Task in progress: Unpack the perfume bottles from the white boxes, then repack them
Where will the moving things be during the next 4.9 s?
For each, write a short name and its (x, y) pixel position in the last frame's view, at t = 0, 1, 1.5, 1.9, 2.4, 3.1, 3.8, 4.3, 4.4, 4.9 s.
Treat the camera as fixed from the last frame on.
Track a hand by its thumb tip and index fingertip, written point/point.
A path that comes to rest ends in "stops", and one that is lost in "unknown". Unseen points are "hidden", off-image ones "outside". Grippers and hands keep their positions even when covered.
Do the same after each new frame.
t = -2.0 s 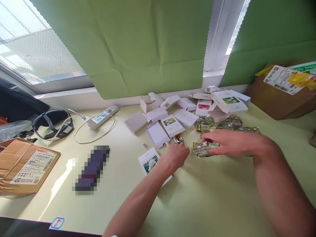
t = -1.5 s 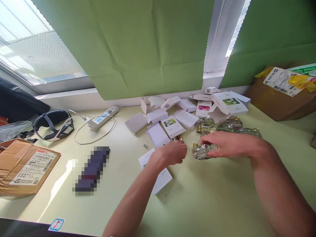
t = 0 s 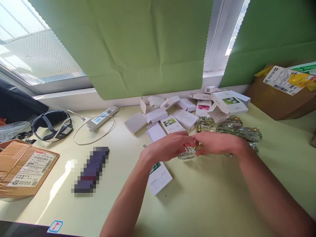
left hand: (186, 151)/(195, 150) (190, 147)/(195, 152) (190, 147)/(193, 150) (192, 148)/(193, 150) stops
right hand: (198, 154)/(196, 150) (195, 155)/(196, 151) (196, 155)/(196, 151) (204, 142)/(198, 141) (204, 141)/(197, 138) stops

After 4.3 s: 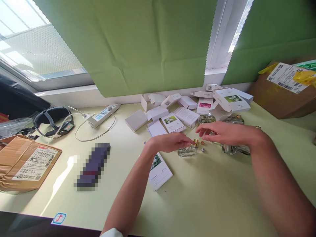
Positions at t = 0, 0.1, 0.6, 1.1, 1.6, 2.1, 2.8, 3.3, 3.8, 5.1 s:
left hand: (192, 145)/(196, 148) (192, 145)/(196, 148) (193, 146)/(195, 149) (193, 145)/(194, 146) (176, 137)/(179, 137) (176, 145)/(179, 141) (179, 140)/(181, 141) (191, 140)/(191, 143) (193, 144)/(191, 147) (173, 135)/(174, 136)
right hand: (205, 139)/(197, 135) (204, 139)/(197, 135) (204, 138)/(197, 135) (206, 138)/(198, 134) (204, 138)/(197, 135) (190, 148)/(189, 149) (190, 147)/(187, 149) (200, 146)/(197, 142) (195, 155)/(201, 149) (194, 155)/(187, 144)

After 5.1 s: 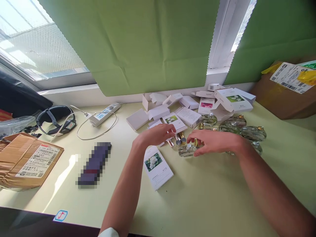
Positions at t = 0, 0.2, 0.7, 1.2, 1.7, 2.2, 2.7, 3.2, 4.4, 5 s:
clear glass perfume bottle: (188, 151) (188, 151) (188, 151) (188, 151) (189, 151) (189, 152) (189, 151) (188, 151) (185, 151) (194, 148)
silver perfume cap: (171, 143) (170, 141) (172, 140) (185, 139) (187, 137) (192, 140) hidden hidden (189, 141) (198, 137)
left hand: (174, 135)/(175, 136) (167, 145)/(172, 141) (173, 146)/(174, 142) (186, 142)/(195, 138) (186, 140)/(192, 135) (192, 148)/(196, 145) (195, 141)/(194, 145) (195, 143)/(194, 147) (165, 156)/(157, 153) (167, 167)/(163, 143)
right hand: (195, 155)/(188, 145) (196, 154)/(188, 144) (199, 152)/(190, 143) (199, 150)/(193, 144) (201, 149)/(191, 141) (200, 150)/(195, 145) (200, 150)/(198, 145) (197, 153)/(194, 147) (190, 155)/(189, 149) (197, 153)/(197, 146)

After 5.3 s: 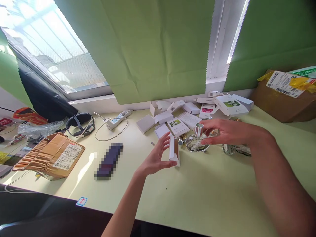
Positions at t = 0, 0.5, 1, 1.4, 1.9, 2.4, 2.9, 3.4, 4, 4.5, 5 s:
clear glass perfume bottle: (197, 143) (187, 148) (192, 146) stops
white perfume carton with flower picture: (174, 150) (164, 154) (168, 161) stops
plain white inner box: (162, 131) (162, 131) (162, 131) (162, 131) (165, 131) (191, 121) (195, 117) (190, 116) stops
silver perfume cap: (198, 130) (189, 139) (195, 140) (200, 139) (198, 143) stops
left hand: (178, 164)/(171, 134) (164, 162)/(159, 138) (160, 162)/(160, 141) (160, 143)/(160, 131) (168, 139)/(170, 130) (181, 129)/(187, 114) (186, 120)/(192, 110) (182, 118)/(187, 109) (182, 122)/(185, 112) (183, 122)/(185, 111) (185, 135)/(189, 107)
right hand: (202, 143)/(203, 140) (193, 150)/(191, 145) (196, 148)/(193, 144) (204, 147)/(194, 138) (205, 137)/(199, 129) (208, 123)/(200, 111) (206, 117)/(201, 108) (206, 107)/(203, 103) (205, 107)/(197, 104) (202, 103)/(197, 105) (204, 103)/(197, 107)

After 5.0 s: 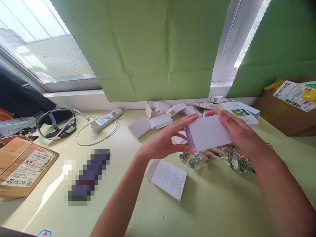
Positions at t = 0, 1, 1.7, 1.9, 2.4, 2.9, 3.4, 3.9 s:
plain white inner box: (209, 132) (208, 124) (200, 127) (200, 125) (196, 136) (197, 137) (200, 133) (197, 129)
left hand: (196, 153)/(202, 117) (193, 145)/(194, 114) (193, 150)/(189, 110) (185, 138)/(178, 104) (180, 126)/(175, 101) (186, 125)/(181, 101) (187, 127)/(184, 101) (184, 123)/(182, 104)
right hand: (221, 112)/(207, 114) (218, 131)/(215, 100) (203, 138)/(205, 109) (207, 141)/(211, 114) (204, 127)/(201, 110) (194, 154)/(189, 146) (196, 147)/(190, 129) (193, 144)/(190, 132)

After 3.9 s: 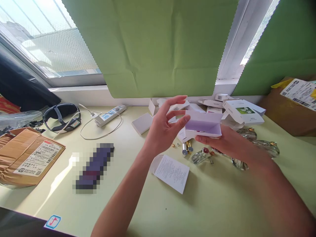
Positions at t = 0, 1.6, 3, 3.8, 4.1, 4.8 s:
white perfume carton with flower picture: (171, 173) (171, 173) (186, 147) (180, 163) stops
plain white inner box: (203, 125) (199, 122) (202, 121) (179, 130) (186, 127) (183, 129)
left hand: (190, 118)/(189, 99) (159, 163)/(151, 176) (179, 129)/(183, 128) (169, 146)/(178, 145) (171, 143)/(181, 142) (173, 148)/(178, 144)
right hand: (198, 140)/(194, 128) (214, 126)/(208, 116) (217, 131)/(210, 116) (192, 140)/(187, 127) (200, 138)/(192, 122) (199, 140)/(191, 125)

